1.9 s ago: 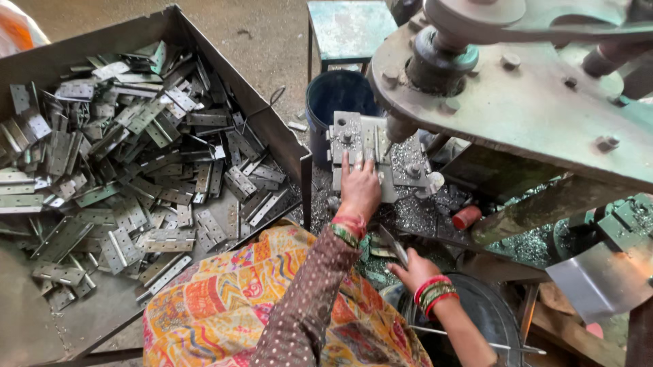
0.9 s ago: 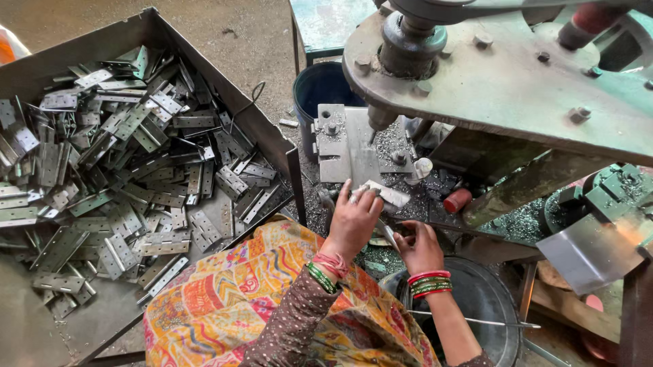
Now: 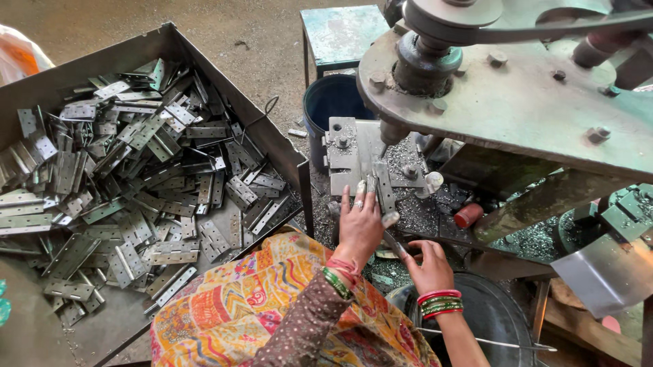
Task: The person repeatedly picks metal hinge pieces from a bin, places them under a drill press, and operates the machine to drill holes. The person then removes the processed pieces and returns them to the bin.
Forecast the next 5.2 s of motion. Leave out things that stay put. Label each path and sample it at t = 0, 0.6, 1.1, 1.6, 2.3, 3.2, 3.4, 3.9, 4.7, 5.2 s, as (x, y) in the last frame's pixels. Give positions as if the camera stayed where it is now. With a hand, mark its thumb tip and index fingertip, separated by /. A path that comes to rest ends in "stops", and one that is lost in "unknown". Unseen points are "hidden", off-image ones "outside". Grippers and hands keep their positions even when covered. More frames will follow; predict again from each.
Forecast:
steel hinge: (380, 190) (372, 173) (370, 161) (371, 154) (368, 144) (368, 144) (368, 144) (368, 144) (368, 144) (367, 132)
steel hinge: hidden hidden hidden hidden hidden (110, 258) (116, 261) (317, 175) (373, 176) (371, 169)
metal drill press lever: (396, 246) (392, 262) (390, 262) (394, 263) (396, 262) (402, 247) (401, 253) (392, 252) (392, 265) (392, 263)
left hand: (385, 213)/(370, 188) (371, 192)/(366, 178) (371, 186)/(366, 177) (371, 179)/(367, 178) (367, 191)/(371, 185) (128, 265)/(105, 263) (128, 268)/(101, 264) (324, 190)/(311, 169) (371, 195)/(366, 181) (370, 187)/(367, 186)
right hand: (404, 253)/(412, 245) (386, 282)/(400, 274) (389, 279)/(402, 273) (390, 277)/(404, 274) (391, 281)/(405, 277) (372, 262)/(388, 258) (376, 261)/(391, 256) (388, 270)/(407, 269) (390, 277)/(403, 277) (389, 277)/(404, 276)

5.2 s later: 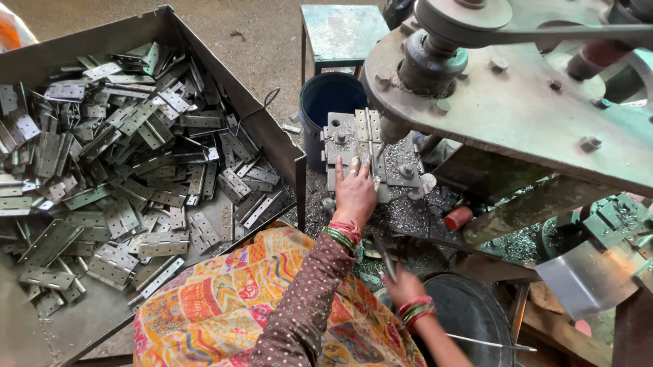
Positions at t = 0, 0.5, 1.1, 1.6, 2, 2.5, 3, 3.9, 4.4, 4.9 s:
steel hinge: (371, 163) (372, 150) (370, 141) (372, 179) (375, 183) (353, 174) (374, 172) (373, 168) (372, 160) (373, 148)
metal drill press lever: (386, 259) (392, 247) (389, 260) (389, 247) (392, 246) (392, 243) (392, 246) (387, 257) (391, 247) (393, 242)
left hand: (370, 181)/(367, 180) (374, 173)/(368, 176) (371, 171)/(367, 169) (378, 209)/(367, 206) (384, 199)/(383, 190) (369, 191)/(345, 172) (377, 183)/(370, 167) (370, 189)/(367, 178) (373, 177)/(367, 171) (374, 176)/(368, 171)
right hand: (383, 272)/(397, 272) (387, 266)/(402, 265) (384, 273)/(400, 272) (384, 261)/(403, 259) (384, 260)/(403, 259) (386, 262)/(405, 259) (387, 261)/(407, 259) (384, 269)/(399, 269) (387, 267)/(403, 265) (390, 264)/(406, 261)

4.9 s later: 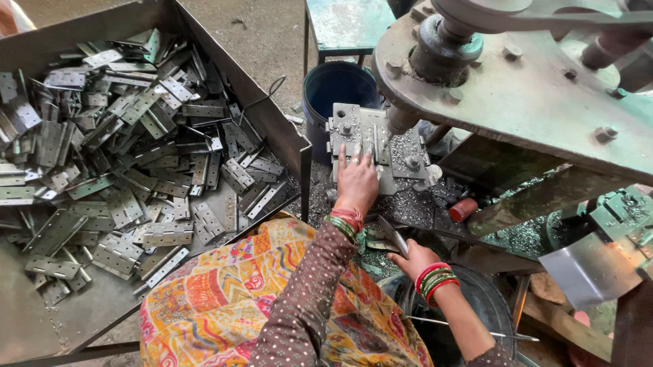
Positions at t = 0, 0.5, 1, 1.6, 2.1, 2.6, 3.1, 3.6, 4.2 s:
steel hinge: (375, 144) (373, 138) (370, 136) (370, 136) (370, 136) (370, 136) (370, 136) (372, 126) (370, 114)
steel hinge: hidden hidden hidden (139, 232) (133, 237) (277, 186) (378, 177) (374, 163) (375, 152)
metal drill press lever: (395, 238) (393, 240) (389, 250) (403, 237) (399, 238) (390, 241) (394, 244) (386, 253) (388, 250)
left hand: (376, 171)/(370, 166) (372, 174)/(371, 173) (344, 189)/(345, 177) (159, 239)/(145, 220) (156, 240)/(161, 236) (274, 205)/(282, 190) (373, 199)/(370, 184) (370, 188)/(368, 179) (369, 180)/(366, 171)
right hand: (392, 260)/(408, 257) (390, 262)/(407, 258) (382, 270)/(391, 271) (399, 255)/(416, 257) (393, 254)/(409, 252) (386, 258)/(404, 259) (387, 259)/(405, 258) (382, 270)/(395, 271) (382, 274)/(396, 271)

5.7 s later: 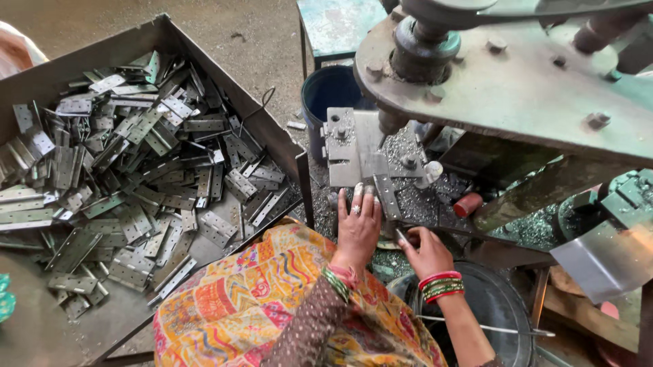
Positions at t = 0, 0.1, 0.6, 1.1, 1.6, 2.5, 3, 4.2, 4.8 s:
steel hinge: (384, 197) (386, 201) (358, 170) (376, 171) (373, 162) (370, 143) (369, 134) (374, 136) (374, 136)
steel hinge: hidden hidden hidden hidden hidden hidden hidden (141, 256) (187, 225)
left hand: (378, 214)/(375, 198) (381, 214)/(380, 205) (362, 181)/(362, 163) (378, 189)/(373, 172) (370, 181)/(367, 170) (369, 168)/(366, 165) (371, 165)/(367, 165) (142, 262)/(127, 263) (182, 242)/(165, 239)
right hand: (400, 242)/(411, 234) (400, 241)/(412, 233) (402, 240)/(411, 234) (402, 244)/(410, 239) (387, 271)/(402, 260) (392, 263)/(407, 262) (392, 260)/(408, 259) (394, 253)/(410, 249) (396, 257)/(414, 253)

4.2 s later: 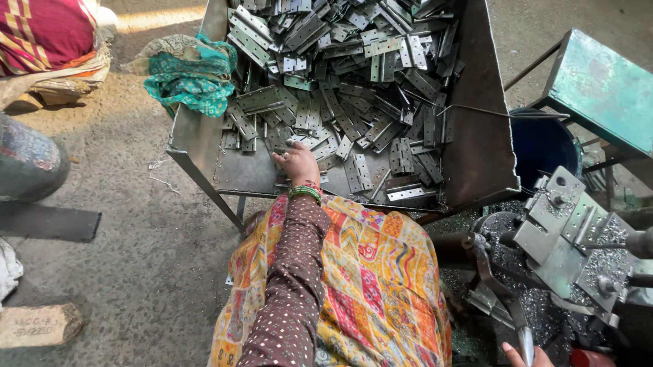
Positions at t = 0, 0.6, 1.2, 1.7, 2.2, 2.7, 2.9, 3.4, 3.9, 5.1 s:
steel hinge: (584, 226) (584, 226) (584, 226) (610, 219) (635, 224) (644, 215) (644, 209) hidden hidden hidden
steel hinge: (300, 146) (354, 154) (559, 265) (572, 254) (579, 255) (581, 244) (584, 234) (593, 226) (591, 226) (568, 273)
metal drill press lever: (521, 328) (514, 331) (524, 330) (520, 331) (503, 334) (496, 334) (514, 328) (516, 330) (505, 332) (528, 339)
left hand: (298, 151)/(287, 142) (346, 166)/(334, 151) (551, 284)/(551, 253) (572, 276)/(574, 255) (575, 286)/(570, 266) (572, 271)/(566, 260) (583, 264)/(568, 253) (572, 261)/(563, 256) (582, 262)/(567, 255) (571, 304)/(573, 271)
right hand: (494, 334)/(513, 346) (497, 341)/(514, 353) (506, 342)/(527, 355) (501, 343)/(525, 356) (487, 345)/(500, 356) (479, 343)/(492, 355) (494, 344)/(512, 357) (497, 342)/(515, 357) (491, 345)/(502, 355) (511, 344)/(529, 360)

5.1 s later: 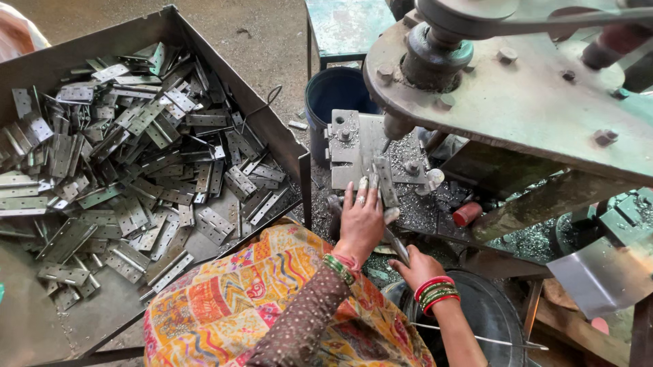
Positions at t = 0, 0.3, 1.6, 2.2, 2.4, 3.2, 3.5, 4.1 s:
steel hinge: (381, 182) (379, 170) (371, 144) (371, 139) stops
steel hinge: hidden hidden hidden hidden hidden (120, 253) (213, 191) (374, 182)
metal drill press lever: (397, 246) (397, 243) (390, 257) (388, 261) (393, 256) (400, 248) (394, 241) (393, 244)
left hand: (384, 206)/(371, 182) (381, 183)/(370, 171) (371, 174)/(366, 170) (374, 171)/(368, 167) (355, 196)/(363, 187) (127, 262)/(125, 263) (219, 211)/(212, 204) (382, 205)/(365, 183)
right hand: (389, 260)/(409, 259) (394, 260)/(410, 259) (386, 270)/(401, 271) (385, 274)/(399, 274) (385, 277)/(393, 277) (394, 256)/(412, 253) (391, 262)/(411, 259) (384, 260)/(405, 256)

